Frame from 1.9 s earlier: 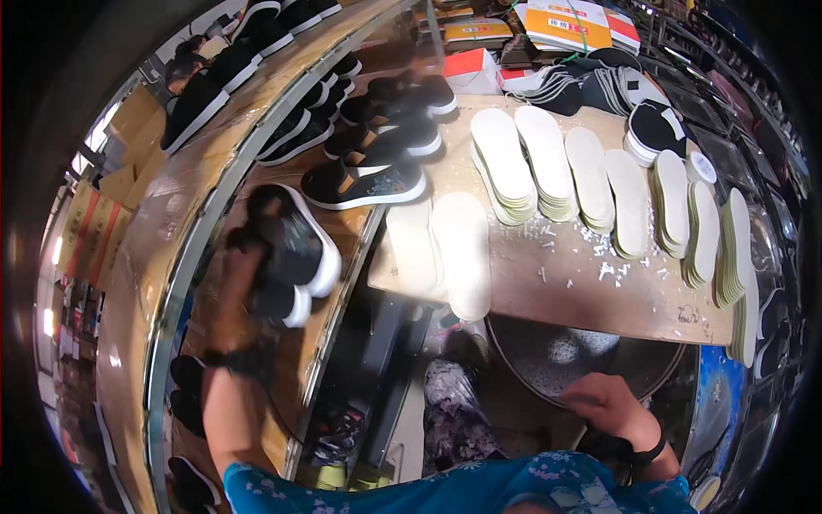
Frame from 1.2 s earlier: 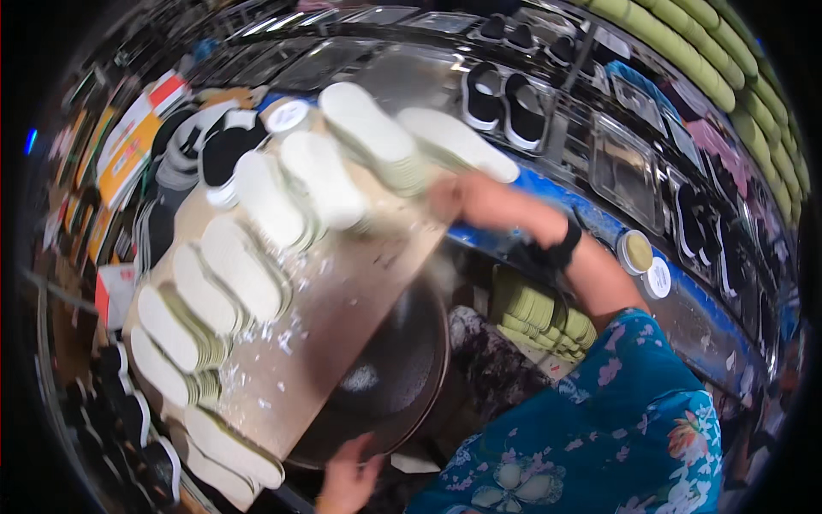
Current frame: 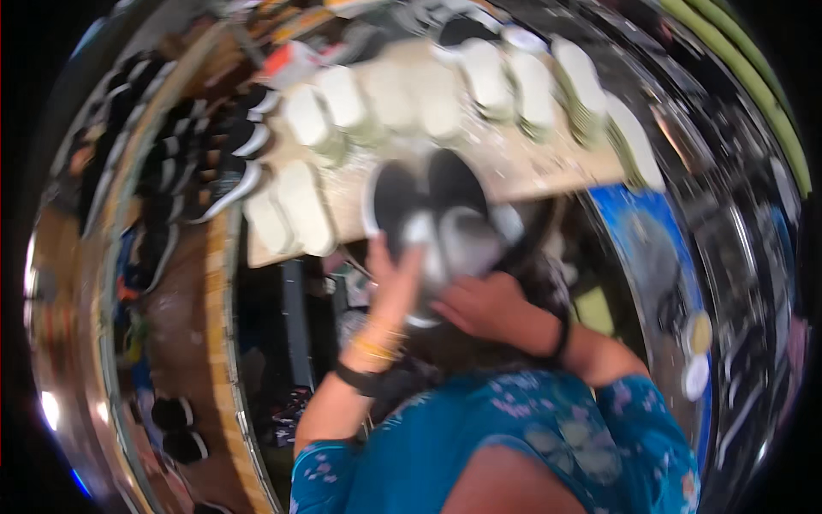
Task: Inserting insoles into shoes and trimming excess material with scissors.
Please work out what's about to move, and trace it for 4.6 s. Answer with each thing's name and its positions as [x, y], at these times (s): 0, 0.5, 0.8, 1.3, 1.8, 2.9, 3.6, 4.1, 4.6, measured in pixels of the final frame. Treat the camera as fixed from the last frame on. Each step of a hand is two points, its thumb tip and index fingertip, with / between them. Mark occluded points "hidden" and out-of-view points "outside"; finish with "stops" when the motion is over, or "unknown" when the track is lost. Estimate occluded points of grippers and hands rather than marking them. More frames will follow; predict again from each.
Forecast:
pair of black slip-on shoes: [430, 225] [426, 240] [424, 242] [379, 258] [342, 301] [362, 284] [429, 252] [444, 259] [444, 259]
black-handled scissors: [672, 306] [673, 299] [673, 296] [678, 288] [485, 272] [582, 233] [668, 306] stops
left hand: [415, 249]/[384, 237] [441, 256]/[403, 265] [427, 252]/[417, 264] [364, 292]/[363, 272] [346, 332]/[352, 311] [344, 324]/[368, 311] [416, 277]/[408, 260] [575, 157]/[550, 149] [599, 117]/[590, 109]
right hand: [442, 310]/[455, 304] [662, 285]/[668, 287] [665, 297]/[667, 298] [685, 300]/[699, 283] [463, 294]/[465, 247] [586, 244]/[593, 234] [510, 289]/[513, 238] [649, 197]/[648, 166] [656, 198]/[650, 178]

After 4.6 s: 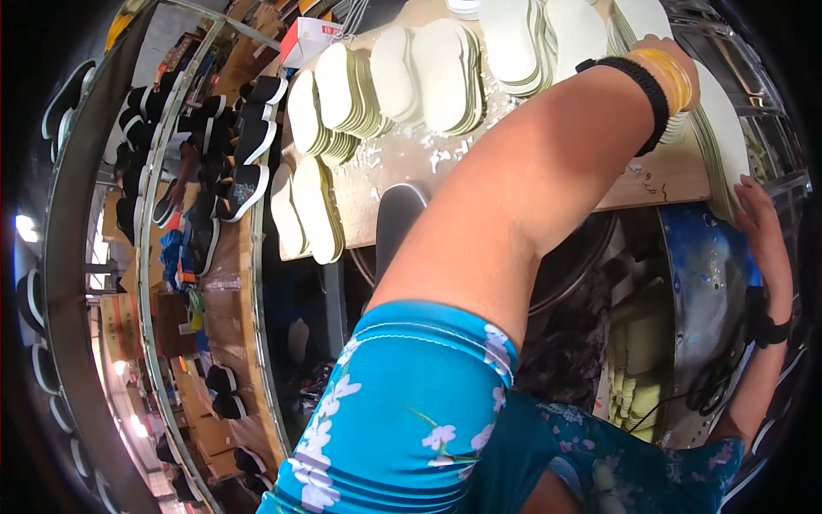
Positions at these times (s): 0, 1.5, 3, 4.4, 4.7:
pair of black slip-on shoes: [401, 221] [401, 221] [446, 278] hidden hidden
white and green insole: hidden [367, 367] [421, 286] hidden hidden
white and green insole: [723, 135] [433, 388] [483, 329] hidden hidden
left hand: [683, 91]/[670, 78] [358, 401]/[351, 383] [460, 348]/[462, 292] [122, 202]/[119, 186] [300, 195]/[325, 156]
right hand: [747, 221]/[744, 191] [449, 442]/[417, 421] [498, 324]/[490, 290] [503, 314]/[518, 309] [608, 287]/[611, 260]

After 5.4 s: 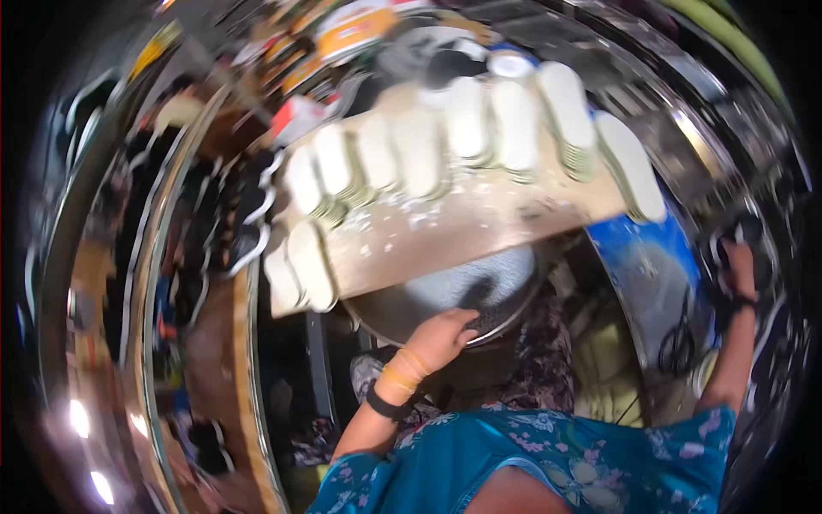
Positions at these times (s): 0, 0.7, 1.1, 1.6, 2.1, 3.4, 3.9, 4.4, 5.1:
pair of black slip-on shoes with chevron tread: [741, 251] [295, 348] [337, 331] [345, 326] [346, 321] [370, 338] [335, 332] [352, 336] [411, 314]
black-handled scissors: [678, 341] [678, 341] [683, 336] [687, 331] [653, 315] [485, 366] [441, 357] [443, 372] [473, 268]
left hand: [473, 331]/[474, 313] [394, 314]/[377, 292] [393, 318]/[380, 327] [414, 294]/[405, 304] [367, 325]/[365, 312] [359, 357]/[359, 334] [340, 351]/[356, 337] [357, 354]/[375, 341] [413, 329]/[399, 306]
right hand: [727, 251]/[735, 239] [419, 359]/[423, 354] [625, 306]/[638, 287] [695, 334]/[705, 327] [653, 313]/[659, 286] [481, 384]/[482, 351] [450, 375]/[445, 343] [452, 392]/[447, 360] [447, 273]/[470, 250]

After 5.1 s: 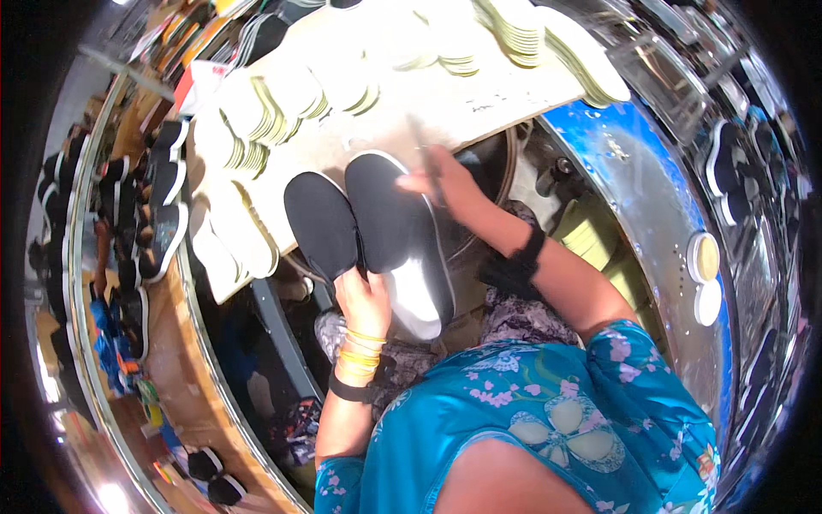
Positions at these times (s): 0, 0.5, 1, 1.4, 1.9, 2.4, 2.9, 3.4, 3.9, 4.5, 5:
pair of black slip-on shoes with chevron tread: [372, 238] [391, 244] [399, 259] [413, 260] [413, 260] [403, 250] [390, 226] [245, 504] hidden hidden hidden
pair of black slip-on shoes: [732, 173] [732, 173] [732, 173] [732, 173] [732, 173] [732, 173] hidden hidden hidden [722, 110] [696, 102]
black-handled scissors: [430, 173] [410, 156] [375, 179] [431, 171] [422, 174] [451, 158] [456, 137] [384, 207] [368, 259] [705, 106] [732, 111]
left hand: [374, 266]/[350, 244] [336, 278]/[331, 265] [365, 229]/[368, 218] [362, 191]/[356, 191] [398, 209]/[402, 195] [340, 202]/[342, 188] [387, 260]/[386, 258] outside [269, 496]/[269, 496] [359, 300]/[353, 281] [436, 250]/[430, 249]
right hand: [399, 187]/[418, 159] [397, 190]/[411, 140] [391, 210]/[399, 170] [429, 206]/[436, 161] [421, 196]/[430, 160] [440, 181]/[452, 128] [438, 115]/[443, 108] [355, 210]/[358, 200] [355, 260]/[351, 247] [707, 127]/[722, 109] [680, 97]/[693, 79]

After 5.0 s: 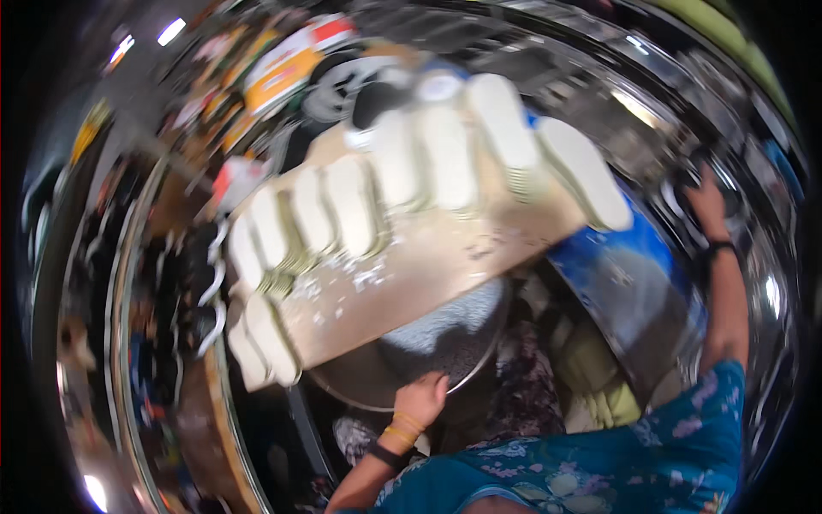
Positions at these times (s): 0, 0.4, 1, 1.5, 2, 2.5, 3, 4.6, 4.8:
pair of black slip-on shoes: [704, 195] [712, 200] [297, 429] [357, 384] [368, 362] [313, 424] [328, 447] [372, 371] [386, 363]
black-handled scissors: [743, 203] [765, 205] [378, 432] [439, 328] [427, 358] [431, 391] [390, 401] [659, 339] [659, 339]
left hand: [439, 378]/[435, 375] [455, 372]/[452, 367] [307, 412]/[334, 392] [370, 391]/[381, 385] [383, 362]/[374, 375] [315, 442]/[330, 437] [326, 455]/[341, 446] [364, 390]/[365, 385] [387, 406]/[377, 384]
right hand: [690, 184]/[703, 157] [767, 198]/[768, 174] [391, 439]/[370, 399] [457, 336]/[455, 300] [420, 364]/[424, 333] [422, 409]/[423, 367] [387, 417]/[390, 380] [474, 380]/[477, 331] [431, 393]/[432, 349]

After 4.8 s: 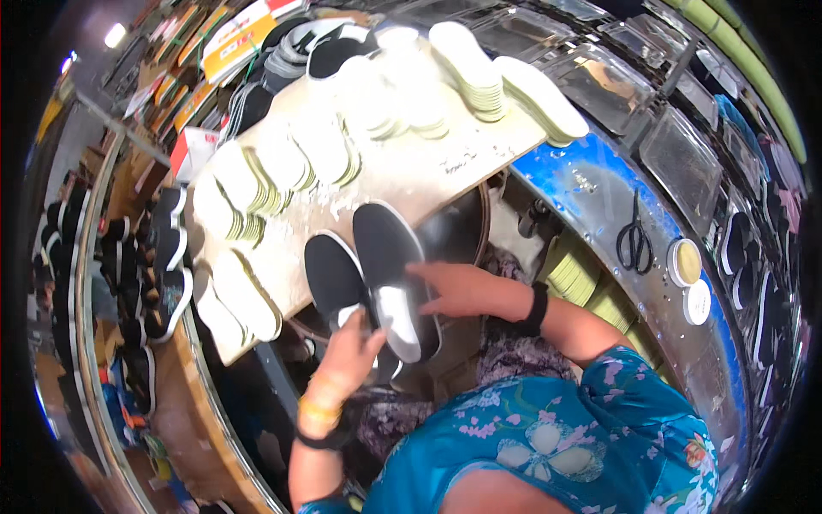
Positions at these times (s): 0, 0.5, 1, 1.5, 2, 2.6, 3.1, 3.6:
white and green insole: hidden hidden hidden [334, 57] [282, 421] [354, 306] [356, 304] [344, 310]
white and green insole: hidden hidden hidden [412, 57] [486, 282] [407, 293] [410, 277] [412, 263]
left hand: [380, 335]/[364, 316] [435, 95]/[423, 90] [386, 131]/[367, 119] [329, 81]/[326, 88] [220, 433]/[231, 438] [374, 333]/[376, 332] [373, 332]/[367, 306] [418, 320]/[392, 312]
right hand: [423, 312]/[416, 269] [559, 119]/[558, 94] [431, 136]/[427, 122] [453, 65]/[454, 66] [580, 204]/[559, 202] [437, 314]/[423, 314] [421, 317]/[421, 312] [450, 259]/[447, 249]

